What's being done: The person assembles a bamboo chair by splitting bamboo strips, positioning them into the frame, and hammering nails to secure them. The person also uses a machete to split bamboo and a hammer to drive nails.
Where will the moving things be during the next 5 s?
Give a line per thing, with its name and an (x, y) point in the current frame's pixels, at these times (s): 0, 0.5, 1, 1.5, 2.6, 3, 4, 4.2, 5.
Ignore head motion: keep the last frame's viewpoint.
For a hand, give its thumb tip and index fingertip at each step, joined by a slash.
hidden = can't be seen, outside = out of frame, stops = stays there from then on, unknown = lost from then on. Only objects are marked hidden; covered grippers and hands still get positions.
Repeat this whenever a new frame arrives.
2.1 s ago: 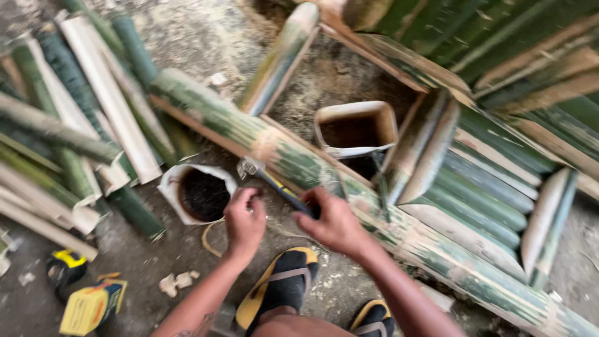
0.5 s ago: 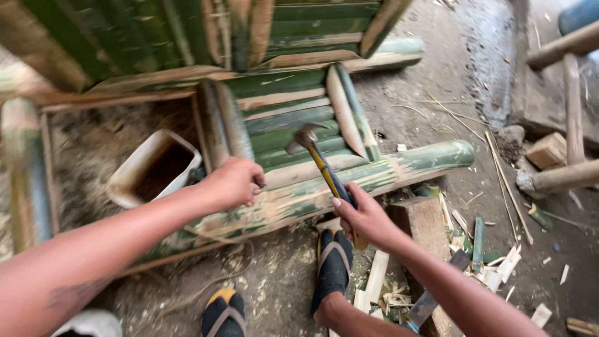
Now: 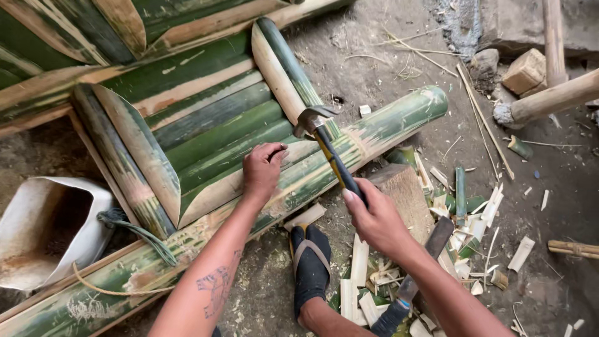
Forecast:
claw hammer with yellow and black handle: (334, 161) (330, 181) (316, 175) (333, 164) (324, 171) (329, 169) (322, 179) (347, 167) (320, 180)
left hand: (285, 151)/(282, 146) (293, 162)/(290, 160) (291, 162)/(288, 162) (289, 161)/(288, 161) (284, 172)/(280, 155) stops
right hand: (347, 195)/(346, 194) (345, 211)/(352, 220) (333, 204)/(340, 209) (343, 198)/(348, 205) (338, 197)/(347, 201) (342, 201)/(348, 207) (335, 209)/(343, 218) (345, 203)/(347, 211) (330, 207)/(338, 211)

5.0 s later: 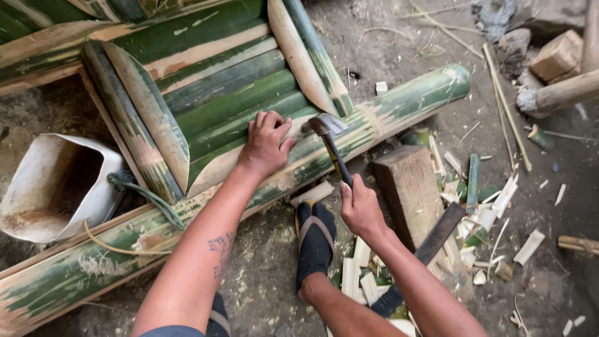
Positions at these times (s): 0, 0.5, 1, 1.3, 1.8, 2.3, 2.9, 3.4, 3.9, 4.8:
claw hammer with yellow and black handle: (336, 157) (355, 161) (338, 153) (246, 178) outside outside outside (236, 194) (269, 178) (258, 162)
left hand: (295, 144)/(293, 126) (295, 144)/(293, 126) (290, 144)/(287, 125) (144, 228)/(153, 208) outside outside outside (146, 216)/(147, 213) (220, 169)/(222, 167) (226, 166)/(228, 164)
right hand: (344, 186)/(352, 191) (351, 188)/(353, 191) (343, 184)/(349, 192) (269, 216)/(282, 217) outside outside outside (265, 221)/(286, 219) (290, 208)/(300, 222) (279, 198)/(291, 207)

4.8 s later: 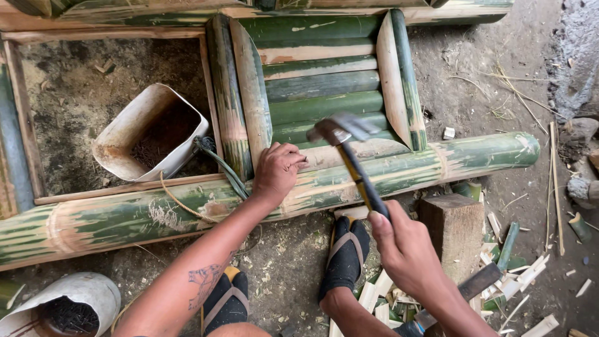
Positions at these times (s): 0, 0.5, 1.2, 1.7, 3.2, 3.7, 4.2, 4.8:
claw hammer with yellow and black handle: (358, 173) (369, 160) (316, 196) (333, 187) (341, 176) (339, 183) (358, 172) (335, 183)
left hand: (301, 163)/(304, 162) (309, 165)/(302, 165) (266, 173)/(242, 127) (273, 169)/(246, 121) (273, 172)/(253, 124) stops
right hand: (373, 214)/(375, 224) (369, 202)/(371, 213) (337, 220)/(345, 211) (350, 219)/(352, 222) (359, 209)/(363, 213) (357, 210)/(362, 219) (361, 217)/(359, 221) (344, 212)/(351, 214)

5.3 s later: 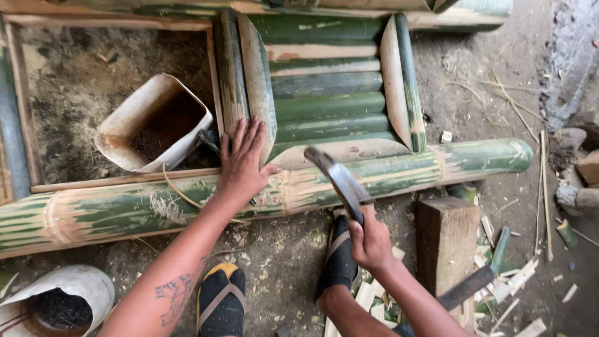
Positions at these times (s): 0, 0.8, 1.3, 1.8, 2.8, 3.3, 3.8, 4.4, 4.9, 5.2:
claw hammer with yellow and black handle: (348, 197) (254, 149) (285, 154) (371, 171) (391, 157) (366, 153) (293, 186) stops
left hand: (281, 167)/(261, 120) (195, 131)/(190, 122) (167, 108)/(171, 103) (332, 134)/(338, 135) (336, 159)/(336, 142) (330, 161)/(332, 143) (156, 243)/(154, 227) outside outside outside
right hand: (353, 218)/(356, 211) (268, 177)/(279, 189) (299, 187)/(300, 198) (380, 201)/(384, 208) (398, 186)/(397, 193) (382, 187)/(385, 189) (213, 226)/(201, 195) outside outside outside

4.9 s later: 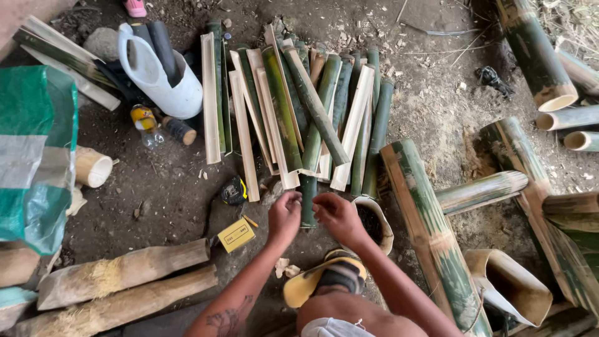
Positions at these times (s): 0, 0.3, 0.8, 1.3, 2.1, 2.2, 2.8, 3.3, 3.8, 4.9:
gray-green split bamboo strip: (315, 105) (315, 105) (353, 119) (506, 294) outside outside outside outside outside outside
left hand: (297, 201)/(300, 195) (300, 165)/(301, 161) (349, 144)/(364, 117) (499, 322)/(544, 326) outside outside outside outside outside outside
right hand: (314, 208)/(313, 202) (316, 172)/(324, 166) (400, 193)/(400, 188) outside outside outside outside outside outside outside

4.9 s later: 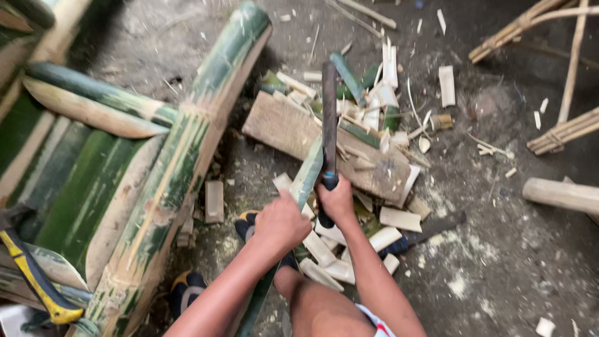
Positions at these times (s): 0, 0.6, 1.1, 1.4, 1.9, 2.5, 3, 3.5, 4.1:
machete with blue-banded black handle: (329, 136) (319, 135) (318, 134) (339, 147) (324, 140) (335, 130) (333, 167) (327, 163) (312, 160)
gray-green split bamboo strip: (279, 234) (273, 232) (274, 234) (277, 234) (277, 235) (277, 228) (205, 208) (192, 183) (130, 202)
left hand: (297, 220)/(280, 202) (290, 214)/(281, 202) (289, 221)/(279, 204) (287, 220)/(280, 205) (287, 220)/(281, 206) (286, 221)/(280, 205) (255, 196)/(250, 186) (241, 178)/(243, 177) (203, 179)/(189, 162)
right hand: (316, 187)/(321, 187) (313, 186)/(324, 178) (314, 188)/(324, 181) (319, 191)/(329, 187) (318, 187)/(327, 184) (323, 193)/(331, 188) (326, 199)/(329, 203) (327, 195)/(330, 203) (319, 188)/(322, 193)

